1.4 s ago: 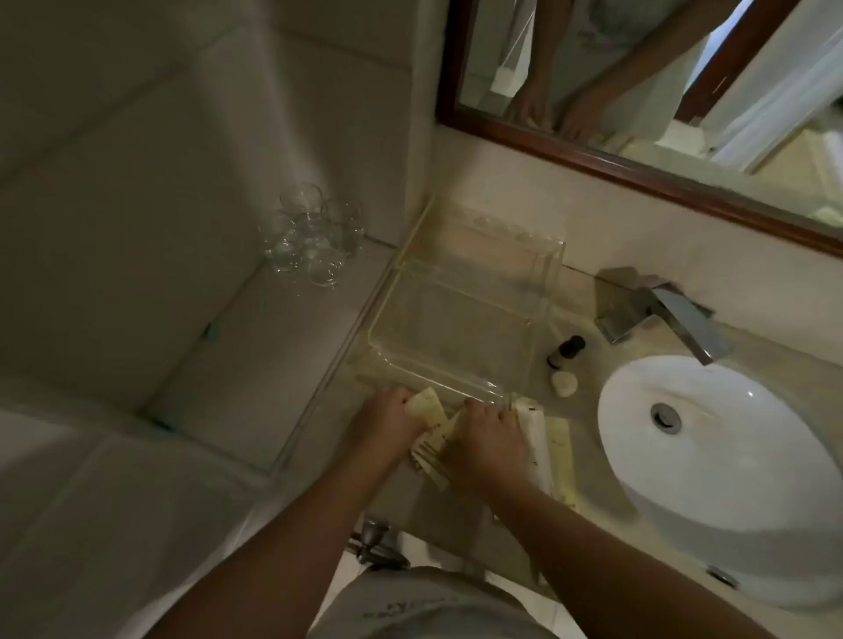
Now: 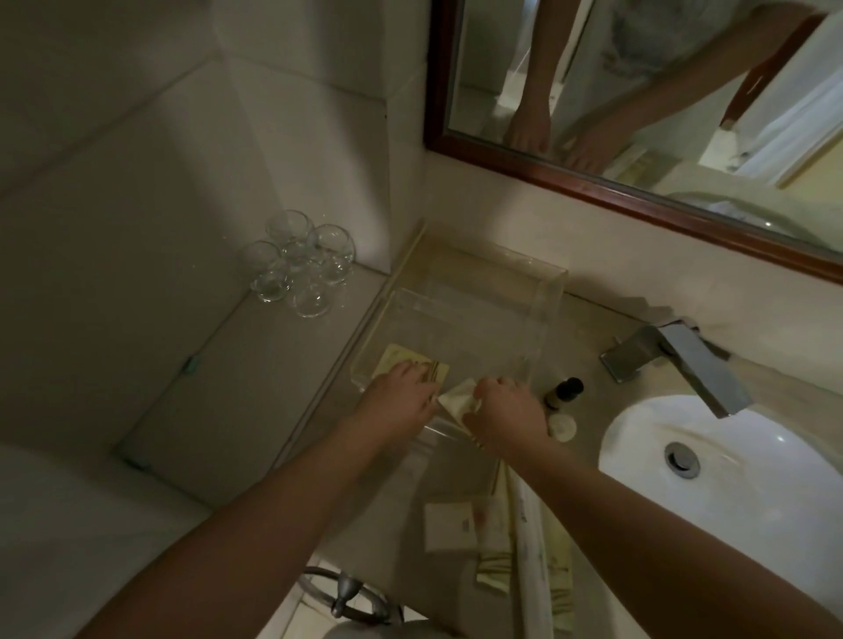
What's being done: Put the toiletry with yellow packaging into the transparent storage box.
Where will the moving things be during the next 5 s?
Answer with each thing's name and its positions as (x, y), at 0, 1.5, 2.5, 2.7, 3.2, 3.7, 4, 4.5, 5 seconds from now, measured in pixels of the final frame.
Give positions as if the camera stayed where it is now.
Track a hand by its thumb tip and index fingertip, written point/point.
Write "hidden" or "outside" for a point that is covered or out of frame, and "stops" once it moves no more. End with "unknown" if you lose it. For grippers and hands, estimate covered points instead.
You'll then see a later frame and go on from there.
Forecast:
small square yellow packet: (408, 368) (388, 367) stops
long yellow packet: (495, 540) (495, 540) (533, 501) (553, 480) (447, 399) (428, 343) (438, 332) (450, 321) (450, 321)
long yellow packet: (558, 560) (558, 560) (637, 534) (639, 520) (554, 439) (489, 345) (492, 341) (494, 360) (441, 343)
left hand: (436, 400)/(435, 384) (504, 522)/(492, 483) (525, 504)/(511, 494) (539, 492)/(540, 489) (458, 410)/(450, 416) (444, 365)/(444, 364) (452, 355)/(453, 352) (429, 352)/(444, 346) (412, 372)/(424, 353)
right hand: (466, 413)/(478, 390) (561, 528)/(572, 500) (608, 496)/(601, 494) (605, 479)/(596, 469) (536, 417)/(525, 410) (495, 336)/(490, 330) (504, 332)/(490, 329) (509, 353)/(488, 350) (466, 358)/(448, 347)

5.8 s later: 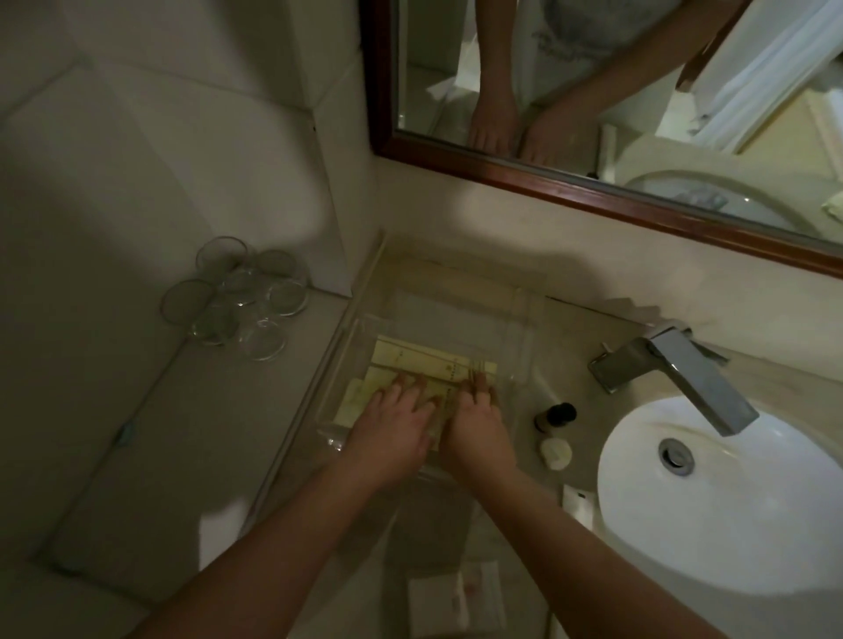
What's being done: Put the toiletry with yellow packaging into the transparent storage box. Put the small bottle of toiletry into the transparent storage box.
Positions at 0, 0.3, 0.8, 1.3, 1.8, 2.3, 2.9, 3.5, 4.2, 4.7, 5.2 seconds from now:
small bottle with black cap: (555, 418) (555, 418) (555, 418) (555, 418) (555, 418) (555, 418) (555, 418) (555, 418) (560, 417) (389, 375) (380, 384)
small round soap: (555, 453) (555, 453) (555, 453) (555, 453) (555, 453) (555, 453) (555, 453) (555, 452) (609, 481) (509, 435) (489, 400)
left hand: (432, 429)/(438, 391) (421, 425)/(431, 382) (419, 456)/(419, 413) (425, 404)/(409, 354) (422, 415)/(411, 371) (426, 452)/(418, 403) (434, 460)/(422, 405) (526, 503)/(524, 491) (572, 428)/(567, 415) (383, 386)/(389, 368) (371, 388)/(381, 368)
right hand: (433, 430)/(467, 378) (463, 420)/(467, 393) (438, 440)/(442, 393) (436, 416)/(458, 366) (436, 428)/(460, 384) (428, 471)/(450, 449) (474, 476)/(482, 437) (550, 464)/(566, 436) (600, 493)/(613, 467) (502, 442)/(509, 440) (475, 402)/(496, 390)

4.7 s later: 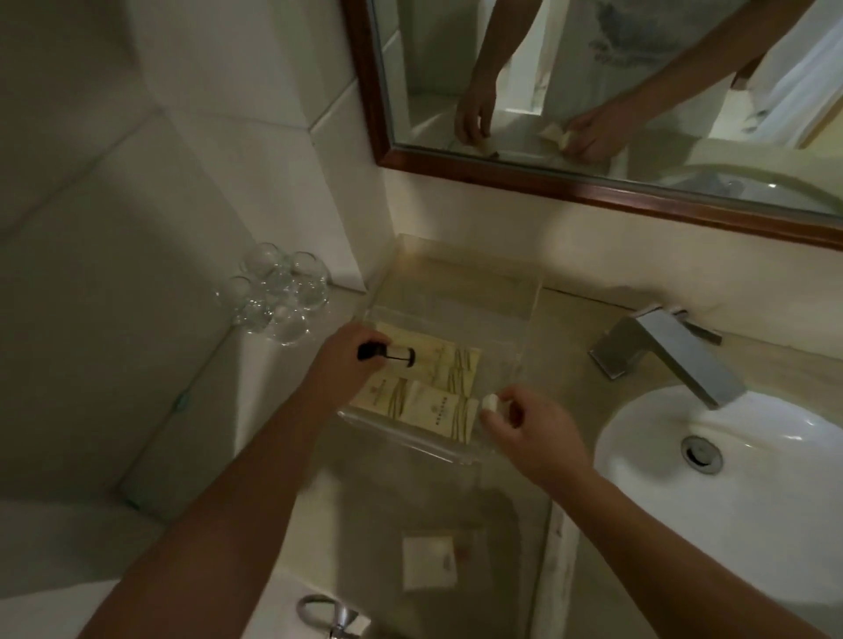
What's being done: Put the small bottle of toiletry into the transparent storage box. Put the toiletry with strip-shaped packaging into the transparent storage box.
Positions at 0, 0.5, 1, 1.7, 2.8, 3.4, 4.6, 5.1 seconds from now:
small bottle with black cap: (389, 352) (388, 366) (427, 373) (458, 387) (449, 388) (441, 384) stops
small round soap: (493, 404) (483, 379) (482, 375) (488, 370) stops
long white strip packet: (556, 573) (556, 573) (556, 573) (556, 573) (556, 573) (555, 570) (416, 398) (406, 412)
clear sachet with white card: (441, 560) (441, 560) (441, 560) (441, 560) (441, 560) (449, 559) (396, 498) (354, 442)
left hand: (382, 360)/(388, 345) (377, 368)/(387, 350) (417, 373)/(427, 356) (448, 384)/(455, 367) (441, 387)/(449, 362) (445, 560)/(436, 519) (397, 517)/(391, 482) (349, 437)/(351, 436)
right hand: (482, 407)/(492, 408) (468, 378)/(490, 370) (468, 380)/(490, 369) (482, 378)/(492, 381) (530, 419)/(538, 412) (545, 563)/(591, 540) (429, 414)/(424, 403) (421, 404)/(421, 410)

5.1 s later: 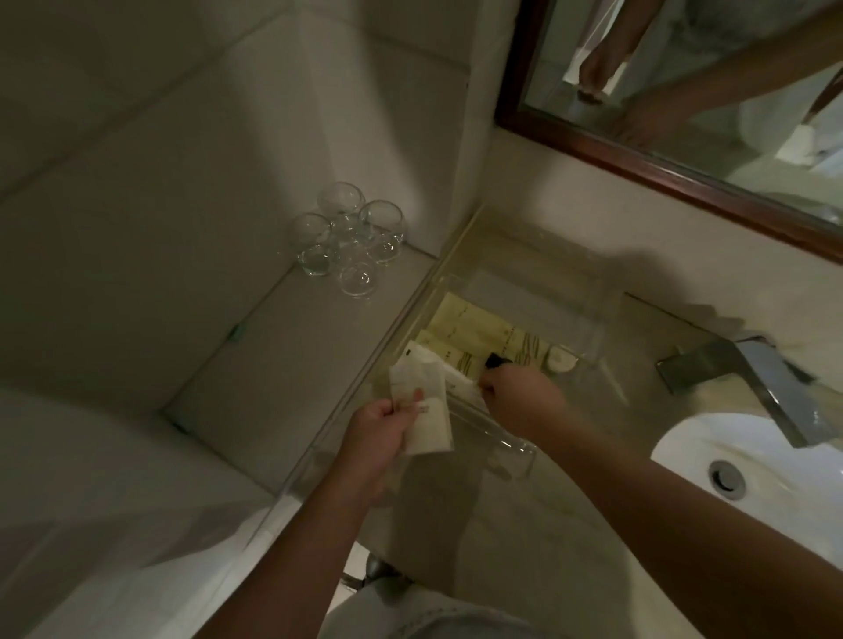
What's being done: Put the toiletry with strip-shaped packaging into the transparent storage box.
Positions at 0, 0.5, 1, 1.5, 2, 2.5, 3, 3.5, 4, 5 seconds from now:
clear sachet with white card: (421, 410) (435, 367) (472, 327) (488, 329) stops
left hand: (422, 405)/(423, 403) (434, 357)/(431, 353) (454, 330)/(453, 323) (438, 322)/(427, 325) outside outside outside outside outside outside
right hand: (491, 384)/(485, 389) (488, 361)/(490, 381) (518, 371)/(514, 371) (568, 419)/(561, 419) outside outside outside outside outside outside

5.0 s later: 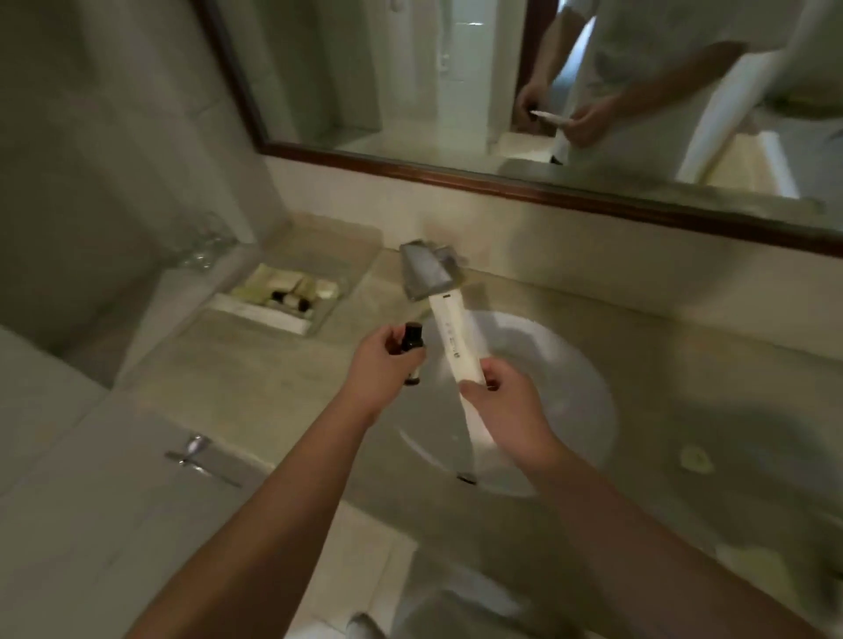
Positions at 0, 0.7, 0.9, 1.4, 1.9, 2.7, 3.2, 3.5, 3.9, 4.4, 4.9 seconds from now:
small bottle with black cap: (412, 352) (197, 341) (187, 313) (203, 292) (204, 295) (198, 287) (229, 260) (239, 266) (245, 273) (257, 285) (259, 290)
long white strip packet: (466, 377) (288, 351) (280, 335) (274, 301) (258, 300) (259, 300) (263, 301) (264, 301) (263, 300) (264, 304) (267, 309)
left hand: (423, 353)/(418, 344) (204, 341)/(201, 330) (193, 313)/(192, 303) (206, 289)/(205, 283) (205, 291)/(208, 286) (205, 286)/(203, 277) (235, 263)/(234, 252) (244, 269)/(241, 255) (244, 278)/(252, 269) (252, 285)/(263, 279) (258, 283)/(268, 274)
right hand: (463, 382)/(462, 373) (289, 348)/(279, 346) (278, 333)/(278, 320) (276, 303)/(274, 295) (272, 289)/(264, 290) (274, 287)/(267, 293) (282, 295)/(285, 296) (281, 299)/(282, 300) (280, 299)/(281, 297) (284, 304)/(286, 302) (312, 306)/(313, 308)

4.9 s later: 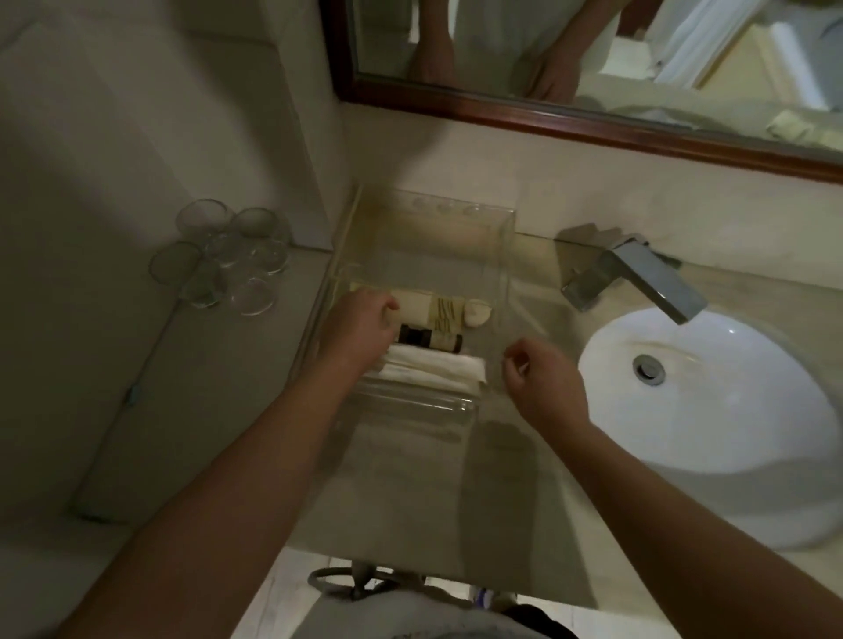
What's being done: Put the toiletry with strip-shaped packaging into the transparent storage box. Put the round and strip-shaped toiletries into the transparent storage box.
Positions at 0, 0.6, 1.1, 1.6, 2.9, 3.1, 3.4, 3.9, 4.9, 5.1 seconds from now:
small round soap: hidden outside outside outside outside outside (667, 562) (524, 409) (479, 345) (477, 347)
clear strip packet with razor and tube: hidden outside outside outside outside outside (740, 533) (605, 427) (532, 343) (526, 337)
left hand: (395, 328)/(398, 308) (769, 504)/(776, 482) outside outside outside outside (691, 578)/(692, 598) (542, 414)/(524, 404) (470, 326)/(463, 332) (463, 331)/(464, 334)
right hand: (508, 360)/(505, 360) outside outside outside outside outside (777, 583)/(783, 578) (626, 444)/(627, 448) (537, 362)/(545, 363) (530, 355)/(537, 357)

